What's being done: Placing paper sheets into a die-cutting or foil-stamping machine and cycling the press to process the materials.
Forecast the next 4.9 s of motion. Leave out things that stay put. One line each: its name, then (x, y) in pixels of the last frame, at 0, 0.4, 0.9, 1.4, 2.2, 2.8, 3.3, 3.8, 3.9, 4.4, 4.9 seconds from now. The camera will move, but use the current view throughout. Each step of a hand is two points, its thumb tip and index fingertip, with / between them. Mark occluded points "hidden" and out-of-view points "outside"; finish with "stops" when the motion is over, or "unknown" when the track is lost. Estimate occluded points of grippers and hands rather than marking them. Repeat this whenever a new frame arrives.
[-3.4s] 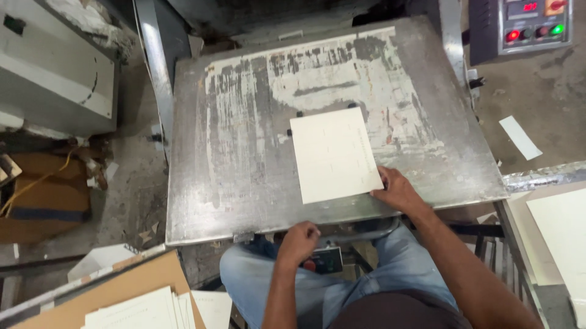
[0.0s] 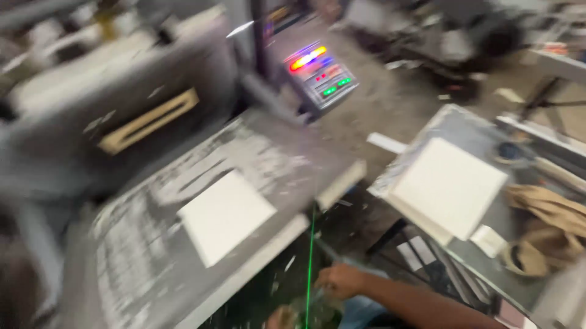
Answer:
cream printed paper sheet: (226, 216) (226, 216) hidden hidden (160, 144) (166, 157) (165, 151) (162, 146) (158, 143) (2, 174) outside
left hand: (296, 314)/(293, 306) (249, 297)/(237, 282) (190, 278)/(163, 263) (294, 309)/(287, 300) (130, 179)/(120, 170) (146, 177)/(138, 179) (141, 172)/(138, 179) (138, 170)/(133, 177) (128, 169)/(125, 175) outside outside
right hand: (325, 295)/(318, 289) (291, 240)/(288, 235) (268, 191)/(263, 179) (296, 250)/(290, 244) (197, 119)/(200, 112) (181, 142)/(195, 134) (175, 127)/(189, 127) (170, 126)/(189, 129) (166, 120)/(186, 122) (253, 142)/(255, 136) (323, 226)/(325, 218)

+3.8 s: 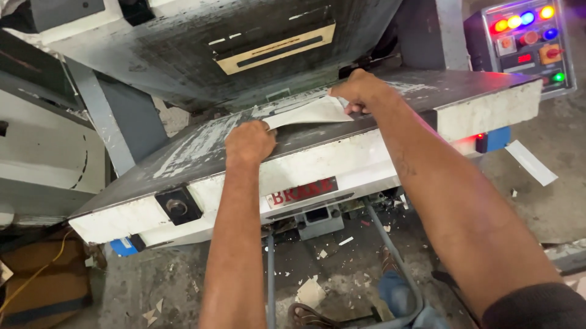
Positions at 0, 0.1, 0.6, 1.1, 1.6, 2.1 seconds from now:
cream printed paper sheet: (309, 113) (308, 110) (167, 123) outside outside outside
left hand: (276, 131)/(266, 133) (268, 127)/(261, 129) (102, 193)/(107, 192) outside outside outside
right hand: (329, 93)/(345, 103) (331, 86)/(348, 95) (425, 170)/(426, 158) (428, 282)/(432, 270) (417, 284)/(423, 269) (419, 315)/(420, 301)

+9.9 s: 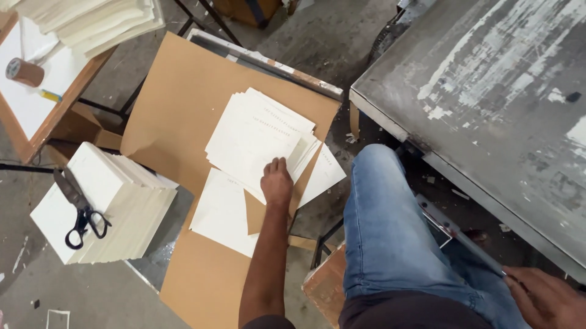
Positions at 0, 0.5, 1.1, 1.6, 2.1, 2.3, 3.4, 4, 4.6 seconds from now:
cream printed paper sheet: (255, 146) (252, 146) hidden hidden hidden hidden (380, 131) stops
cream printed paper sheet: hidden hidden outside outside outside outside (566, 228) (559, 234) (583, 223)
left hand: (282, 170)/(282, 159) (280, 169)/(280, 159) (319, 191)/(311, 182) (467, 277)/(480, 268) (451, 269)/(460, 260) (450, 270)/(459, 261) (454, 217)/(461, 225) (478, 248)/(488, 247) outside
right hand: (503, 281)/(507, 270) (495, 287)/(497, 272) outside outside outside outside (521, 282)/(520, 263) (568, 286)/(580, 280) (545, 180)/(549, 171)

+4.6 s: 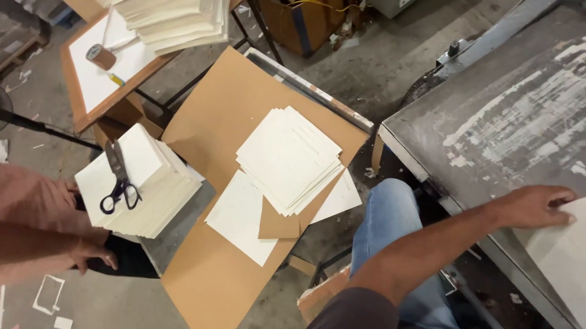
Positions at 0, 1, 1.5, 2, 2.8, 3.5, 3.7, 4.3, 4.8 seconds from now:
cream printed paper sheet: (560, 260) outside outside (575, 218) (577, 201) (578, 202) (564, 198) (565, 191) (560, 196)
left hand: (574, 221)/(576, 200) (462, 185)/(466, 180) (494, 158)/(501, 144) (474, 220)/(469, 207) (469, 207)/(474, 183) (468, 207)/(471, 185) (449, 213)/(448, 205) (397, 272)/(396, 260) (394, 272)/(387, 262)
right hand: (531, 216)/(535, 208) outside outside (563, 281)/(558, 276) (532, 263)/(555, 252) (530, 261)/(559, 250) (530, 261)/(558, 245) (530, 256)/(562, 245) (530, 240)/(552, 248)

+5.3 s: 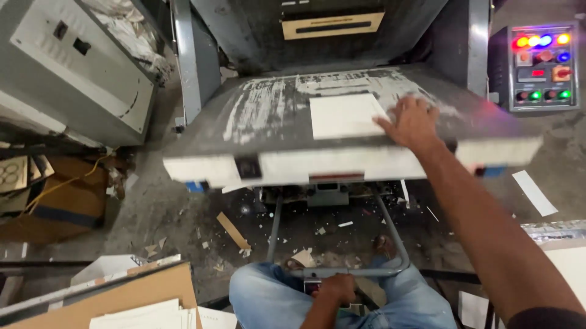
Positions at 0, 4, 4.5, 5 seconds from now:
cream printed paper sheet: (348, 116) (348, 173) (355, 176) (321, 207)
right hand: (374, 128)/(399, 116) (371, 195)/(376, 198) (381, 205)/(379, 201) (376, 221)/(372, 216)

